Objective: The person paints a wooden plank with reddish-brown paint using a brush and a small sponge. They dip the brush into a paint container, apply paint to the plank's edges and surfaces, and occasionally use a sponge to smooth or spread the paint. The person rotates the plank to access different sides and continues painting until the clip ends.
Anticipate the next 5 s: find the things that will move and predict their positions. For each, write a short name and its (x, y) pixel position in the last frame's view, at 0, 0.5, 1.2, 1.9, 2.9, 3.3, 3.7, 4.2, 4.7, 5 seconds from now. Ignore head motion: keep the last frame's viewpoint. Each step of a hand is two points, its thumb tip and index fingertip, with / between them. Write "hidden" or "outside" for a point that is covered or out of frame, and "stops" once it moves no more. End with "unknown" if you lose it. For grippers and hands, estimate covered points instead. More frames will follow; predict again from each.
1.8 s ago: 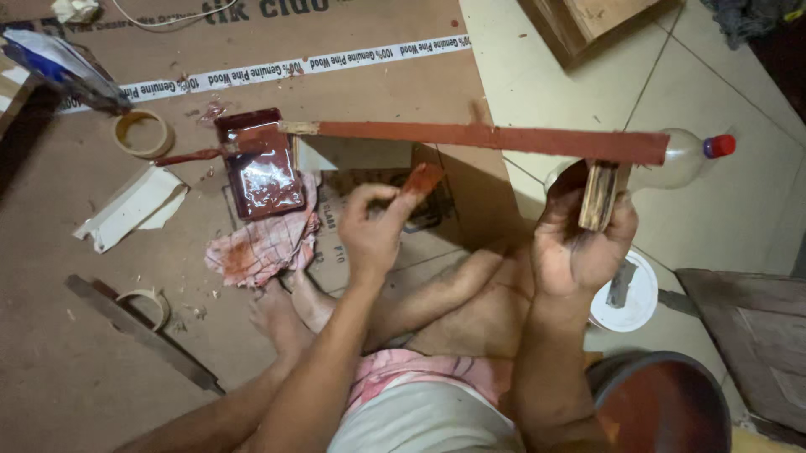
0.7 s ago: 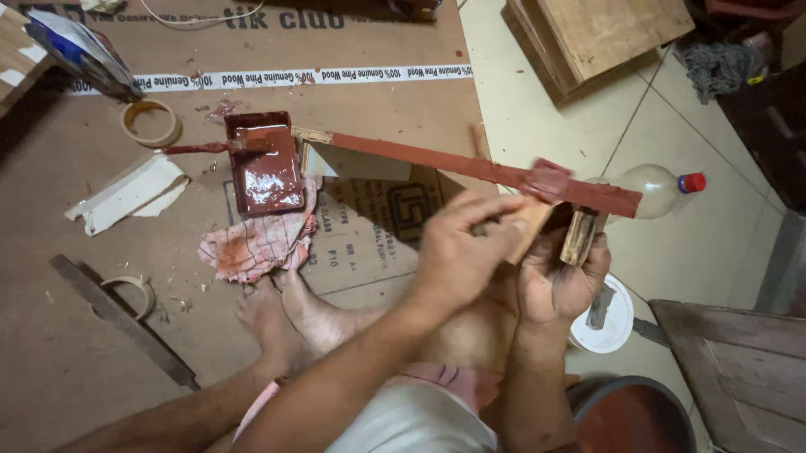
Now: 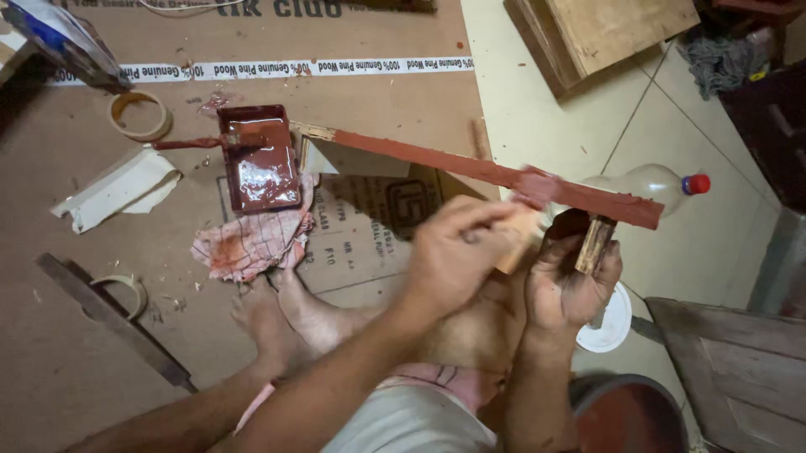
wooden panel with red-brown painted edges: (481, 172) (484, 173) (485, 174) (510, 174) (502, 185) (537, 190) (547, 188) (557, 197) (524, 193) (484, 186)
small flat paint spreader: (524, 220) (396, 177) (412, 186) (405, 169) (620, 259) (584, 232) (560, 249) (482, 201) (244, 150) (246, 181)
left hand: (507, 237)/(509, 209) (396, 186)/(389, 167) (405, 197)/(401, 176) (390, 180)/(393, 160) (601, 279)/(602, 250) (569, 252)/(573, 226) (540, 258)/(543, 238) (467, 211)/(462, 173) (239, 131)/(238, 129) (249, 183)/(241, 170)
right hand: (618, 247)/(608, 219) (625, 249)/(616, 222) (621, 253)/(616, 227) (637, 254)/(630, 230) (599, 259)/(582, 232) (639, 263)/(606, 210) (637, 263)/(616, 212) (610, 247)/(591, 209) (587, 238)/(573, 221) (594, 240)/(581, 231)

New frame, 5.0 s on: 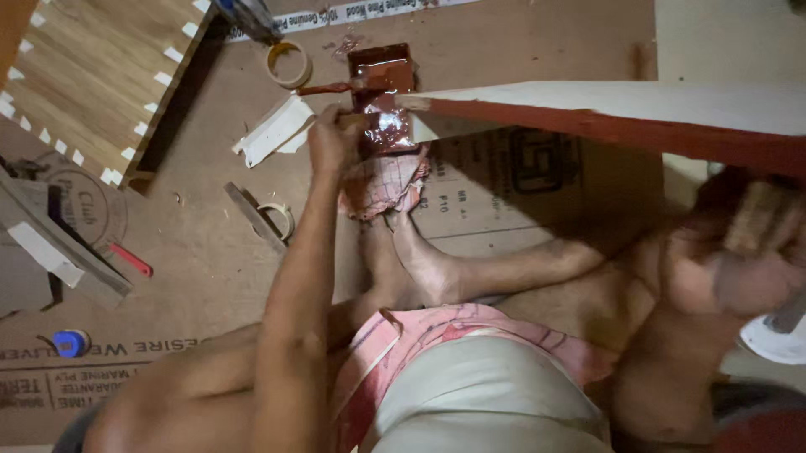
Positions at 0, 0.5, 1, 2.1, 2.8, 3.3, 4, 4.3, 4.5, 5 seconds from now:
wooden panel with red-brown painted edges: (617, 121) (586, 118) (587, 118) (690, 142) (791, 160) outside outside (800, 148) (796, 146) (771, 137)
small flat paint spreader: (354, 122) hidden hidden (357, 83) (795, 231) (801, 224) (797, 218) (797, 149) (762, 177) (763, 226)
left hand: (357, 124)/(350, 111) (381, 122)/(386, 116) (381, 133)/(390, 124) (343, 74)/(336, 62) (707, 314)/(776, 293) (719, 293)/(787, 280) (749, 258)/(776, 251) (768, 162)/(797, 155) (740, 168)/(780, 171) (704, 299)/(730, 258)
right hand: (805, 209)/(780, 192) (775, 218)/(756, 199) (787, 221)/(763, 209) (766, 222)/(756, 221) (781, 215)/(764, 142) (770, 217)/(753, 144) (772, 226)/(753, 145) (762, 224)/(730, 146) (759, 227)/(736, 146) (742, 223)/(712, 146)

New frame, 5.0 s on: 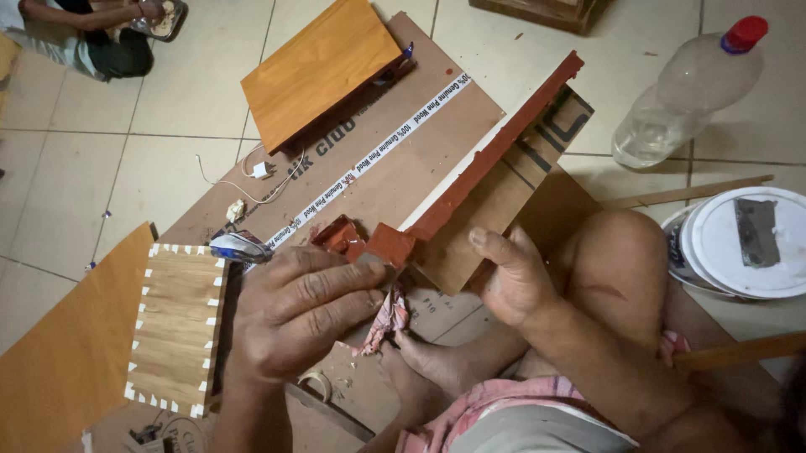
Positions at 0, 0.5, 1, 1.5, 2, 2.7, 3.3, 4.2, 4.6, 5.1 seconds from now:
wooden panel with red-brown painted edges: (469, 176) (468, 177) (467, 180) (463, 181) (461, 185) (462, 183) (453, 192) (442, 203) (442, 201) (451, 192)
small flat paint spreader: (380, 262) (387, 270) (434, 318) (382, 259) (354, 274) (374, 305) (372, 303) (405, 259) (384, 284) (403, 255)
left hand: (382, 315)/(373, 288) (382, 331)/(382, 301) (419, 379)/(415, 354) (384, 310)/(378, 290) (354, 318)/(347, 300) (370, 364)/(371, 328) (382, 339)/(371, 326) (424, 284)/(410, 285) (405, 311)/(387, 308) (416, 282)/(402, 283)
right hand: (481, 234)/(464, 193) (482, 235)/(469, 188) (482, 233)/(462, 193) (479, 236)/(464, 190) (480, 234)/(466, 189) (483, 236)/(468, 192) (482, 229)/(464, 187) (477, 219)/(456, 177) (489, 209)/(470, 160) (489, 216)/(463, 177)

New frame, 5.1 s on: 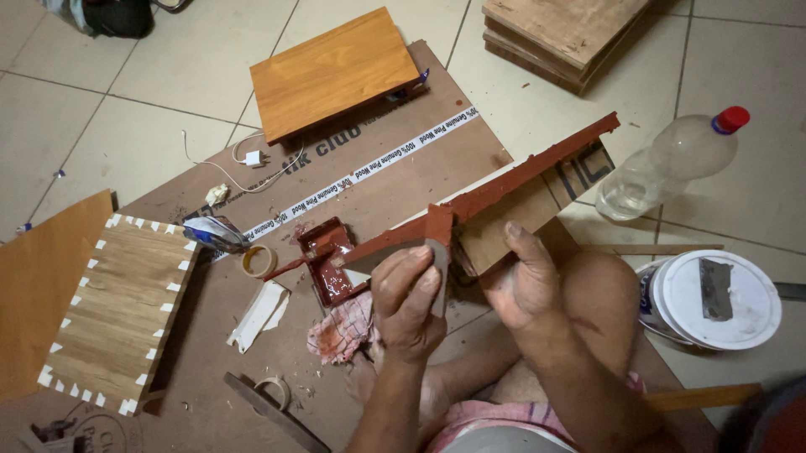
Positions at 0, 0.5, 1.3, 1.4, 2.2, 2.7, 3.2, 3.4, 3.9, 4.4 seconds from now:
wooden panel with red-brown painted edges: (481, 204) (484, 199) (482, 198) (488, 198) (484, 191) (493, 193) (484, 195) (477, 193) (491, 198) (462, 217)
small flat paint spreader: (437, 249) (405, 284) (404, 263) (412, 261) (470, 273) (435, 263) (432, 255) (471, 270) (370, 288) (292, 286)
left hand: (441, 277)/(435, 272) (400, 320)/(390, 312) (412, 298)/(407, 294) (418, 295)/(417, 289) (460, 321)/(463, 297) (438, 311)/(438, 291) (440, 303)/(444, 274) (456, 324)/(470, 294) (373, 323)/(367, 328) (283, 310)/(278, 301)
right hand: (515, 229)/(492, 194) (512, 230)/(500, 191) (470, 246)/(462, 204) (474, 246)/(463, 205) (473, 254)/(458, 247) (480, 243)/(471, 207) (474, 257)/(459, 221) (501, 254)/(462, 251) (481, 259)/(470, 221) (521, 221)/(497, 198)

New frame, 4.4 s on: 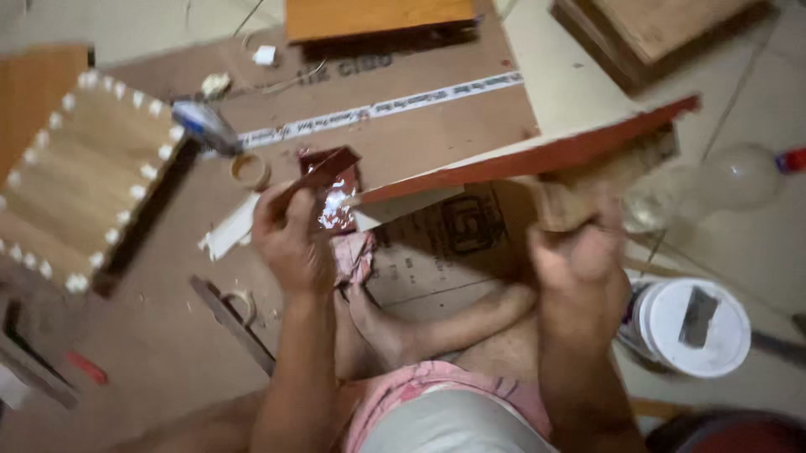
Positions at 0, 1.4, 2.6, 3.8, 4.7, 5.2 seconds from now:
wooden panel with red-brown painted edges: (535, 164) (516, 131) (514, 129) (511, 133) (517, 132) (502, 132)
small flat paint spreader: (320, 176) (347, 163) (362, 165) (321, 164) (367, 177) (306, 194)
left hand: (303, 198)/(298, 187) (360, 183)/(346, 168) (369, 188)/(363, 171) (328, 183)/(318, 167) (356, 195)/(355, 183) (304, 195)/(300, 189)
right hand: (605, 187)/(580, 155) (710, 150)/(680, 138) (702, 155)/(672, 129) (700, 150)/(669, 132) (713, 148)/(688, 144) (696, 167)/(681, 166)

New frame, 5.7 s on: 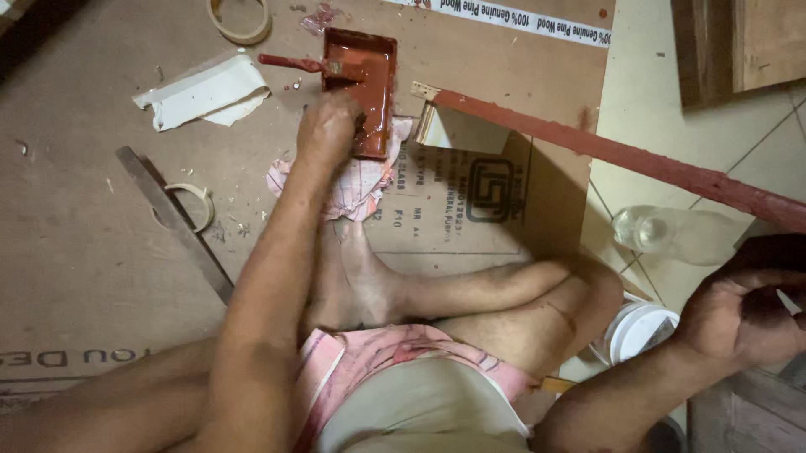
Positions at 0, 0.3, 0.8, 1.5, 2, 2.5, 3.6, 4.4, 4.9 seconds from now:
wooden panel with red-brown painted edges: (611, 152) (608, 150) (604, 153) (604, 144) (609, 137) (613, 137) (631, 140) (636, 137) (640, 139)
small flat paint spreader: (358, 122) (358, 124) (360, 128) (335, 116) (388, 90) (416, 92) (434, 107) (468, 101) (460, 100)
left hand: (352, 113)/(358, 111) (341, 133)/(349, 128) (349, 131)/(350, 132) (341, 122)/(334, 107) (382, 102)/(383, 92) (394, 116)/(412, 98) (410, 147)/(424, 119) (454, 133)/(470, 114) (439, 135)/(458, 112)
right hand: outside/(804, 280) outside/(802, 280) (799, 295)/(785, 284) (803, 288)/(794, 286) outside/(805, 277) outside outside outside outside

